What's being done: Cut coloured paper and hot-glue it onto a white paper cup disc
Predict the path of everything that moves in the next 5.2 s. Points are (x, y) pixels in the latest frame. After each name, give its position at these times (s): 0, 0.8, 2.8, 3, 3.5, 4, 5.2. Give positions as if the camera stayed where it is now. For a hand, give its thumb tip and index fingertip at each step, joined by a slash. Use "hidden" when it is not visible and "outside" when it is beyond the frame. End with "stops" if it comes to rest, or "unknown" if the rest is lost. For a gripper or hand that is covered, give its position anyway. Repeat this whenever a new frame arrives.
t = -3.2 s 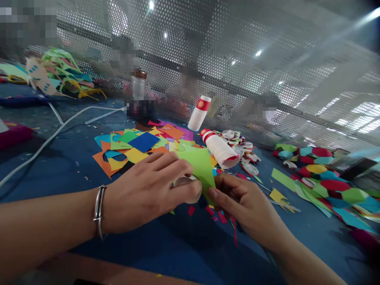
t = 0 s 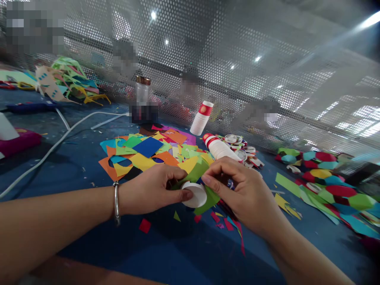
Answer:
white paper cup disc with blue cutout: (194, 195) (191, 201) (191, 184) (187, 171) (188, 172) (187, 174) (188, 170)
lime green paper sheet: (199, 185) (198, 193) (198, 168) (187, 154) (188, 153) (187, 153) (193, 152)
left hand: (192, 194)/(175, 194) (194, 203)/(181, 204) (194, 187)/(189, 175) (195, 182)/(193, 169) (197, 185)/(195, 171) (194, 160)/(198, 168) (197, 174)/(194, 160)
right hand: (205, 176)/(206, 182) (200, 181)/(202, 189) (211, 174)/(208, 177) (209, 179)/(207, 179) (206, 181)/(207, 182) (200, 183)/(200, 185) (201, 182)/(199, 182)

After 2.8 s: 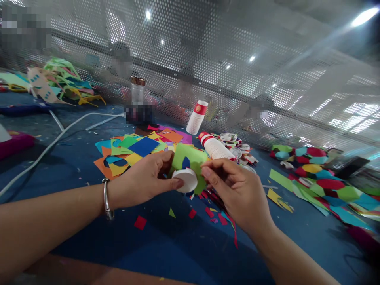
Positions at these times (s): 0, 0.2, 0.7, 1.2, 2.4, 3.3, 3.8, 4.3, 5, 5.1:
white paper cup disc with blue cutout: (185, 180) (180, 168) (182, 169) (180, 171) (181, 167) (180, 193) (175, 186) (172, 188) (189, 159) (190, 158)
lime green paper sheet: (191, 165) (180, 152) (181, 151) (179, 151) (185, 149) (183, 196) (177, 198) (171, 206) (185, 173) (186, 173)
left hand: (187, 183)/(183, 172) (187, 178)/(186, 166) (190, 181)/(188, 168) (186, 157)/(191, 164) (188, 170)/(186, 157) (187, 194)/(191, 161) (181, 184)/(184, 171) (180, 177)/(186, 173) (184, 179)/(184, 175) (183, 174)/(184, 171)
right hand: (203, 170)/(201, 173) (202, 175)/(199, 175) (199, 177)/(200, 178) (193, 179)/(193, 181) (193, 178)/(192, 179) (189, 178)/(192, 186) (191, 177)/(195, 186) (188, 180)/(193, 189) (205, 162)/(207, 168) (205, 162)/(206, 167)

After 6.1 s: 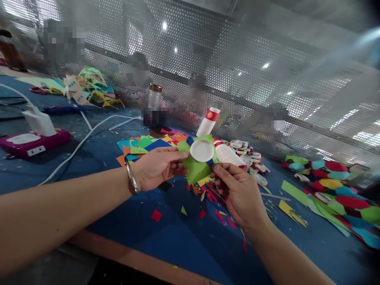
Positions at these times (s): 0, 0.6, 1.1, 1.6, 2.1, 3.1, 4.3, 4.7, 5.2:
right hand: (213, 165)/(212, 170) (213, 166)/(213, 172) (212, 165)/(212, 171) (211, 167)/(212, 172) (211, 166)/(211, 172) (210, 167)/(210, 173) (207, 169)/(207, 174) (210, 167)/(208, 175) (206, 171)/(207, 178)

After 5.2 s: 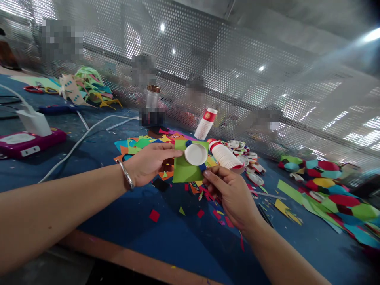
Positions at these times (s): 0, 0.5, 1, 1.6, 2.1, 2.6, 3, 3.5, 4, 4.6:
white paper cup disc with blue cutout: (196, 154) (198, 158) (195, 154) (198, 176) (199, 177) (198, 175) (203, 169) (190, 151) (189, 149) (192, 153)
lime green paper sheet: (189, 162) (191, 165) (190, 162) (187, 182) (190, 181) (189, 168) (197, 159) (183, 144) (183, 142) (188, 143)
small black scissors: hidden hidden hidden hidden hidden hidden hidden (223, 199) (221, 190) (225, 169)
left hand: (188, 153)/(183, 155) (191, 156)/(184, 160) (188, 154)/(184, 155) (193, 166)/(189, 170) (199, 185)/(196, 176) (196, 176)/(189, 142) (199, 173)/(196, 154) (188, 155)/(185, 150) stops
right hand: (203, 170)/(205, 178) (203, 170)/(204, 178) (203, 170)/(204, 178) (210, 166)/(205, 170) (208, 168)/(205, 174) (206, 171)/(204, 172) (208, 171)/(207, 173) (218, 191)/(222, 195) (220, 187)/(225, 194) (224, 167)/(224, 171)

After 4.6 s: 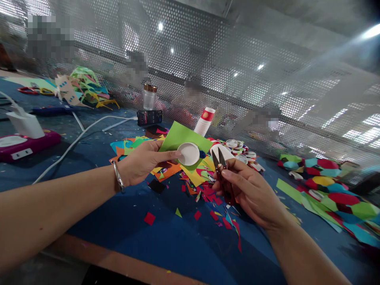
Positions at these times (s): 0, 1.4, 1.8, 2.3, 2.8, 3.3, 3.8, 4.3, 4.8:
white paper cup disc with blue cutout: (188, 154) (196, 169) (196, 170) (195, 170) (196, 172) (194, 171) (196, 174) (197, 177) (195, 178)
lime green paper sheet: (185, 143) (192, 155) (192, 155) (190, 156) (190, 158) (190, 155) (191, 159) stops
small black scissors: (222, 170) (213, 178) (214, 178) (213, 178) (212, 179) stops
left hand: (183, 154)/(182, 151) (192, 169)/(193, 162) (193, 172)/(194, 162) (193, 172)/(193, 163) (190, 176)/(190, 167) (188, 173)/(189, 165) (189, 176)/(189, 167) (192, 177)/(189, 171) (192, 177)/(189, 171)
right hand: (221, 168)/(222, 171) (216, 169)/(220, 181) (217, 170)/(219, 182) (217, 169)/(219, 182) (216, 170)/(217, 183) (215, 169)/(216, 182) (214, 171)/(214, 183) (214, 171)/(217, 186) (213, 173)/(217, 187)

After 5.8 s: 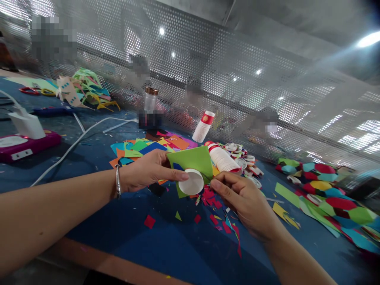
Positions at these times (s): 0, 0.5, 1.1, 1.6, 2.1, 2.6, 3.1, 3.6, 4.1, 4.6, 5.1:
lime green paper sheet: (191, 165) (194, 164) (195, 165) (197, 168) (199, 169) (201, 167) (201, 165) (201, 166) (200, 167) stops
left hand: (192, 180)/(198, 171) (195, 179)/(199, 176) (194, 195)/(196, 186) (193, 195)/(187, 191) (191, 191)/(183, 187) (192, 185)/(184, 177) (192, 185)/(179, 178) (191, 185)/(179, 179) (190, 185)/(178, 180) (191, 186)/(177, 181) (190, 185)/(179, 183)

